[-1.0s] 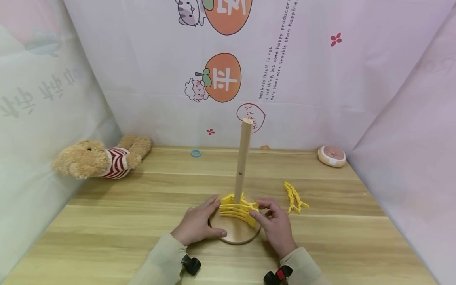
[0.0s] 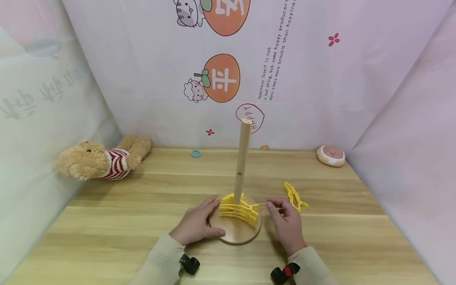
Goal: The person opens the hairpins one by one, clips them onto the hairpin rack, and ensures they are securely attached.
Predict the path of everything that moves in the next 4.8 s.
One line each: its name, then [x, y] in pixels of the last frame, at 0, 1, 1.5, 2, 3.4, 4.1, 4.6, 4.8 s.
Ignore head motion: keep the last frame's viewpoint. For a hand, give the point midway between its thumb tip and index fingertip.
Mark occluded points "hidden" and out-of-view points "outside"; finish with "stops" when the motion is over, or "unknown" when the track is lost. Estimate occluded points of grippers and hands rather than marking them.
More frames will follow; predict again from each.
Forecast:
yellow hair clip: [296, 196] [296, 193] [298, 193] [311, 188] [262, 197] [248, 201] stops
right hand: [273, 201] [312, 195] [311, 202] [324, 191] [281, 202] [267, 208] stops

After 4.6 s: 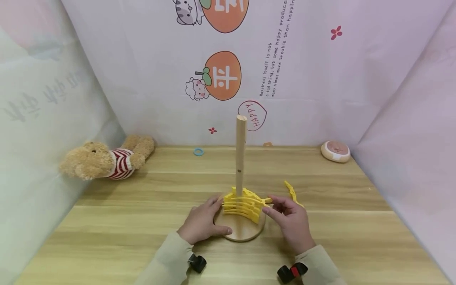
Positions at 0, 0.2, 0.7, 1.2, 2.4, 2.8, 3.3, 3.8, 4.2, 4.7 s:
yellow hair clip: [292, 192] [292, 192] [292, 192] [292, 192] [291, 190] [294, 193] [296, 194] [297, 189] [289, 185] [277, 187]
right hand: [269, 203] [268, 204] [260, 205] [261, 203] [287, 198] [301, 196] [310, 201] [311, 194] [303, 194] [296, 196]

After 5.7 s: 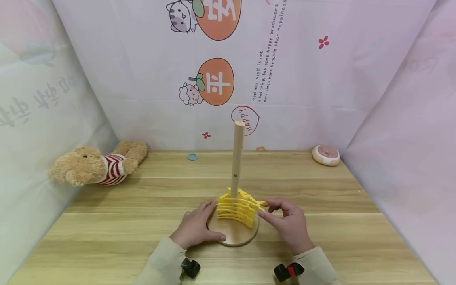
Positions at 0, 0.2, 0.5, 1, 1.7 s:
right hand: [266, 206] [264, 204] [262, 203] [258, 203] [256, 202]

